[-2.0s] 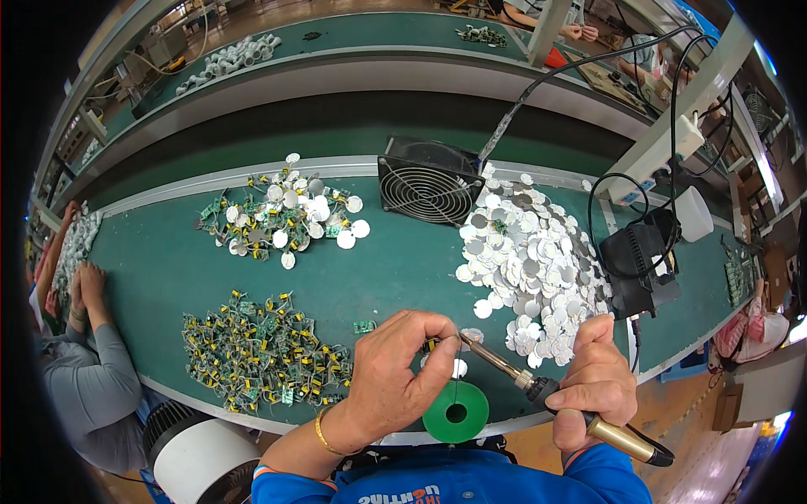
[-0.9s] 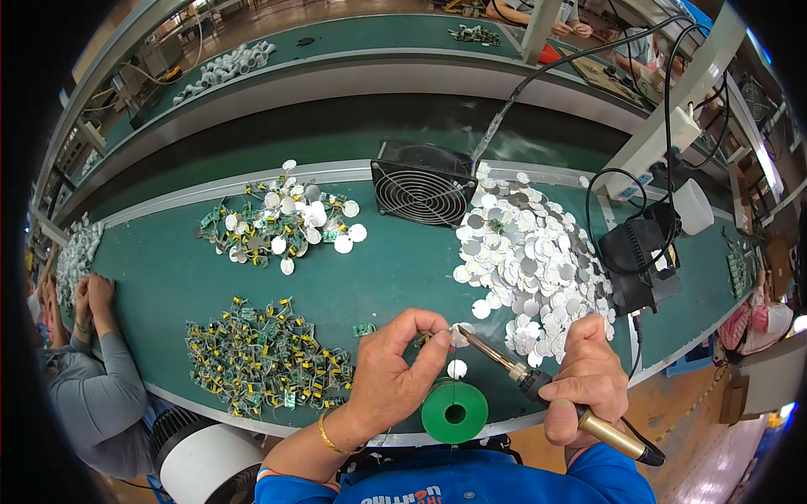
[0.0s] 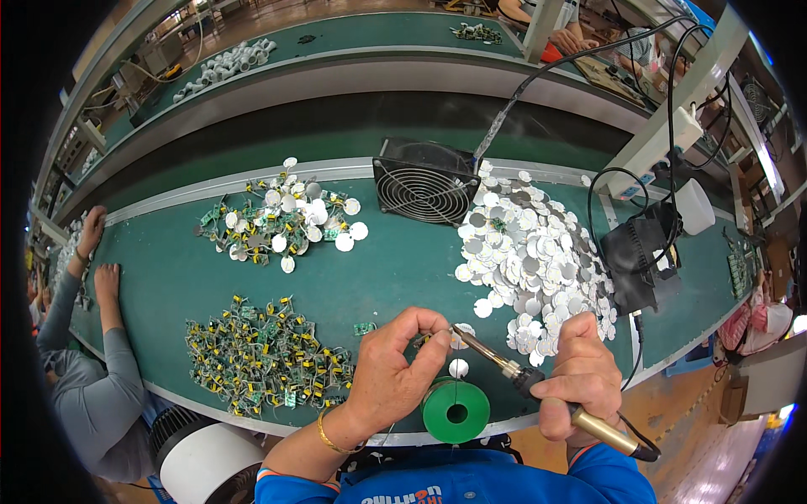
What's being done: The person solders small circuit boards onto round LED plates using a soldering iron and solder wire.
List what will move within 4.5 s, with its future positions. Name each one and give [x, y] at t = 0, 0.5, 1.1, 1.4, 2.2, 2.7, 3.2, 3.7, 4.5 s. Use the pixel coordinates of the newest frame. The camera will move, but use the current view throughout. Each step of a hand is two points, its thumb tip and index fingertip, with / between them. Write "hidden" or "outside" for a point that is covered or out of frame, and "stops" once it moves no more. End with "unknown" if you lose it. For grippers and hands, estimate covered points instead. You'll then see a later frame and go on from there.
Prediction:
soldering iron with gold handle: [545, 389] [544, 383] [530, 366] [495, 333] [474, 327] [468, 324] [469, 324] [476, 319] [492, 311]
round white LED plate: [462, 335] [457, 333] [455, 328] [453, 323] [427, 315] [436, 323] [437, 307] [448, 317] [459, 333]
left hand: [444, 334]/[440, 334] [440, 332]/[443, 335] [438, 332]/[432, 328] [439, 326]/[443, 324] [436, 329]/[442, 322] [445, 338]/[438, 325] [436, 322]/[436, 325] [451, 336]/[447, 331] [460, 351]/[458, 348]
right hand: [541, 383]/[536, 385] [545, 377]/[539, 376] [508, 386]/[521, 365] [460, 371]/[474, 346] [458, 343]/[462, 334] [459, 342]/[458, 333] [457, 340]/[458, 327] [464, 340]/[464, 324] [466, 331]/[481, 314]

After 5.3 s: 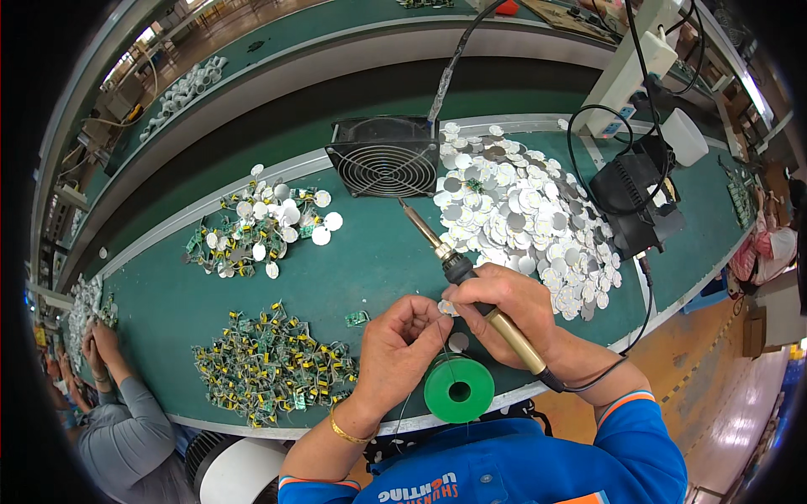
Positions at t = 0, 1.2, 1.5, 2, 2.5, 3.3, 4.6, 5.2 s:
soldering iron with gold handle: [472, 285] [564, 367] [560, 373] [552, 376] [546, 380] [532, 381] [539, 357] [526, 331]
round white LED plate: [448, 307] [437, 298] [440, 304] [441, 305] [438, 306] hidden [422, 289] [447, 309]
left hand: [448, 320]/[444, 320] [430, 317]/[425, 311] [434, 322]/[428, 315] stops
right hand: [459, 307]/[458, 291] [563, 364]/[553, 373] [555, 371]/[546, 380] [545, 373]/[535, 386] [537, 373]/[528, 387] [526, 378]/[515, 387] [535, 388]/[532, 347] [512, 329]/[514, 316]

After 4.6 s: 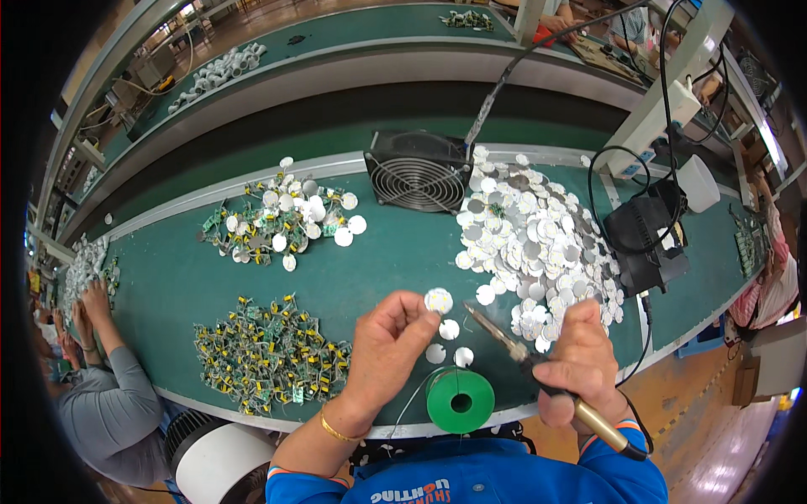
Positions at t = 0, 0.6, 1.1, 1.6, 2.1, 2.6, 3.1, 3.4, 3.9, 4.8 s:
soldering iron with gold handle: [545, 375] [534, 351] [504, 335] [496, 321] [488, 321] [504, 309] [504, 302] [500, 304] [496, 310] [524, 337]
round white LED plate: [438, 301] [455, 324] [440, 353] [443, 359] [374, 319] [426, 307] [433, 312] [430, 311] [429, 317] [410, 314]
small green and yellow circuit board: hidden [442, 329] [426, 336] hidden hidden hidden hidden hidden hidden hidden
round white LED plate: [449, 329] [458, 335] [466, 340] [474, 338] [468, 338] [480, 327] [479, 319] [475, 322] [471, 328] [450, 315]
small green and yellow circuit board: [364, 321] [364, 321] [364, 321] [364, 321] [405, 330] [448, 338] [458, 338] [433, 332] [425, 331] [398, 326]
left hand: [432, 316]/[431, 319] [450, 335]/[444, 313] [450, 344]/[450, 334] [431, 341]/[434, 338] [369, 323]/[368, 304] [441, 322]/[457, 323] [455, 324]/[460, 321] [459, 330]/[459, 324] [457, 331]/[453, 328] [437, 321]/[435, 319]
right hand: [538, 405]/[539, 366] [521, 348]/[525, 336] [474, 372]/[477, 324] [475, 330]/[477, 319] [473, 328]/[474, 320] [480, 318]/[492, 306] [481, 312]/[490, 298] [479, 313]/[487, 299] [474, 321]/[483, 306] [522, 344]/[523, 329]

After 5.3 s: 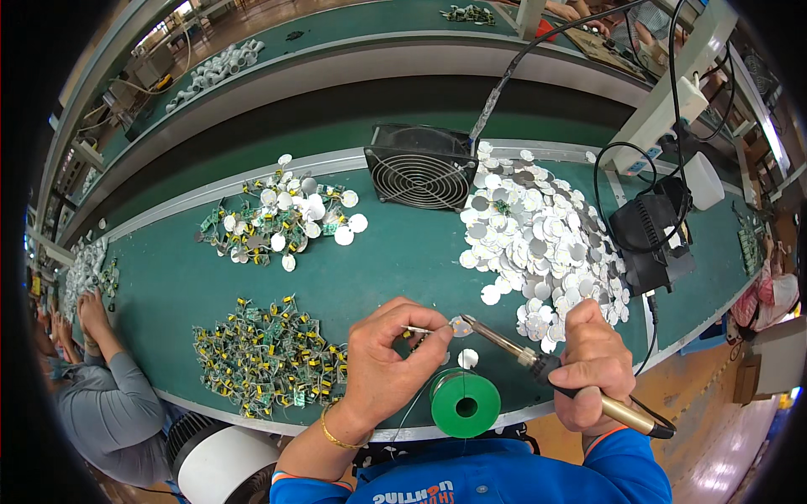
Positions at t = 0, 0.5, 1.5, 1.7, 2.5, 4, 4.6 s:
soldering iron with gold handle: [559, 375] [570, 401] [563, 399] [561, 395] [557, 381] [513, 312] [505, 306]
round white LED plate: [417, 329] [425, 355] [425, 354] [425, 352] [414, 321] [431, 308] [440, 311]
round white LED plate: [460, 326] [473, 337] [475, 341] [474, 339] [464, 335] [471, 319] [460, 313]
small green and yellow circuit board: [415, 340] [419, 364] [419, 365] [420, 364] [413, 335] [440, 337] [445, 339]
left hand: [443, 332]/[442, 328] [450, 349]/[449, 342] [451, 349]/[451, 345] [451, 348]/[451, 343] [447, 336]/[449, 334] [465, 346]/[469, 324] [461, 339]/[469, 322]
right hand: [567, 384]/[553, 372] [588, 431]/[570, 405] [578, 432]/[558, 399] [571, 422]/[556, 396] [564, 383]/[549, 377] [475, 333]/[494, 316] [482, 319]/[491, 308]

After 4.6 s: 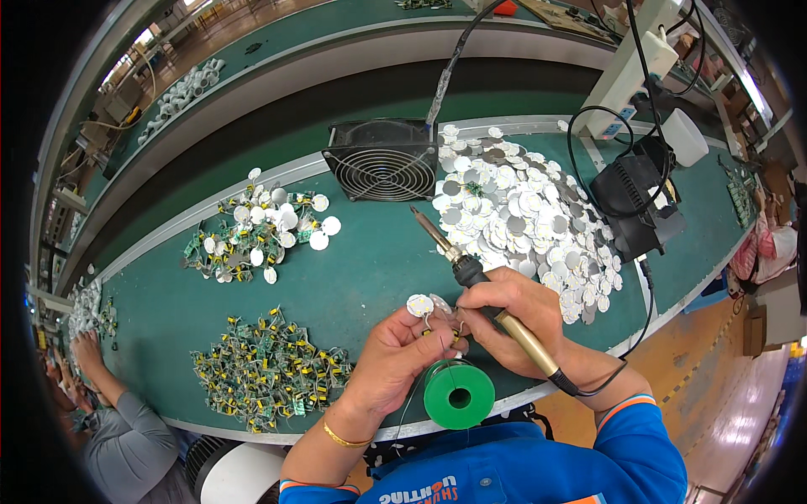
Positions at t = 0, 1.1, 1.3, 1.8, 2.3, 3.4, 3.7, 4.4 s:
soldering iron with gold handle: [483, 292] [478, 294] [479, 295] [475, 299] [475, 303] [566, 376] [568, 383] [556, 382]
round white LED plate: [420, 305] [421, 315] [420, 319] [420, 322] [420, 323] [394, 322] [400, 324] [402, 319]
round white LED plate: [439, 305] [451, 316] [450, 316] [447, 320] [446, 323] [435, 323] [441, 327] [442, 324]
small green and yellow circuit board: [427, 333] [419, 338] [419, 339] [418, 340] [415, 340] [390, 342] stops
left hand: [444, 331]/[452, 312] [455, 336]/[451, 332] [453, 336]/[452, 331] [452, 335]/[453, 328] [450, 337]/[450, 336] [436, 340]/[427, 333] [437, 343]/[432, 337] [441, 341]/[435, 334]
right hand: [462, 308]/[467, 296] [460, 311]/[461, 301] [462, 312]/[462, 302] [460, 319]/[459, 308] [461, 324]/[459, 315] [611, 411]/[577, 385] [587, 398]/[574, 390] [592, 408]/[560, 386]

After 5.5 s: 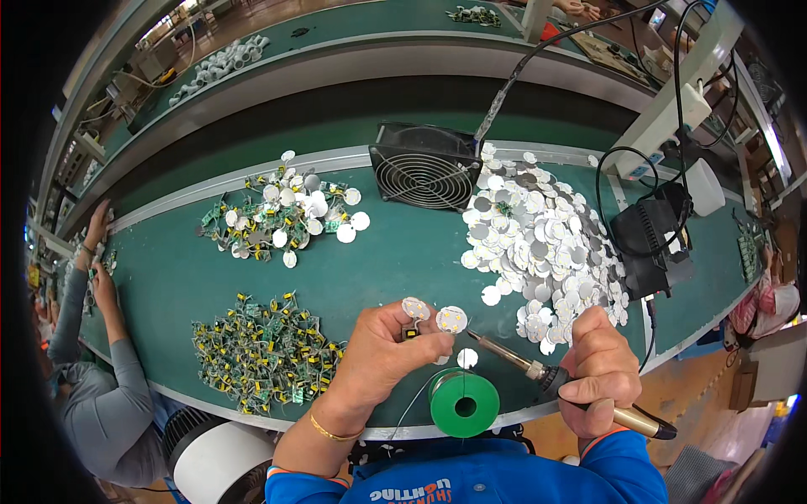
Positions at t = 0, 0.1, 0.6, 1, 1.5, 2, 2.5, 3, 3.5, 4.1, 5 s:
soldering iron with gold handle: [566, 387] [564, 390] [552, 389] [554, 387] [568, 376] [552, 364] [541, 365] [526, 349] [498, 339] [479, 326] [482, 326]
round white LED plate: [415, 309] [416, 307] [415, 312] [413, 311] [407, 301] [403, 294] [283, 235] hidden hidden hidden hidden
round white LED plate: [451, 320] [451, 319] [451, 321] [448, 320] [440, 309] [433, 299] [308, 210] hidden hidden hidden hidden
small green and yellow circuit board: [411, 333] [410, 333] [409, 335] [407, 335] [407, 323] [403, 320] [310, 235] hidden hidden hidden hidden
round white LED plate: [441, 358] [441, 358] [441, 358] [441, 358] [441, 358] [441, 358] [441, 358] [441, 358] [447, 346] [451, 347] [454, 344]
left hand: [452, 339]/[443, 339] [451, 337]/[443, 336] [449, 337]/[440, 339] [448, 337]/[438, 337] [438, 326]/[434, 326] [436, 319]/[429, 310] [295, 239]/[302, 216] [398, 323]/[399, 302] [435, 359]/[439, 350] [432, 357]/[444, 353] [346, 381]/[350, 361]
right hand: [591, 407]/[566, 389] [587, 408]/[561, 388] [556, 386]/[544, 389] [567, 389]/[548, 387] [593, 389]/[569, 374] [566, 398]/[547, 353] [554, 402]/[544, 359] [523, 407]/[517, 347] [468, 382]/[475, 356] [467, 337]/[466, 335] [472, 336]/[467, 335]

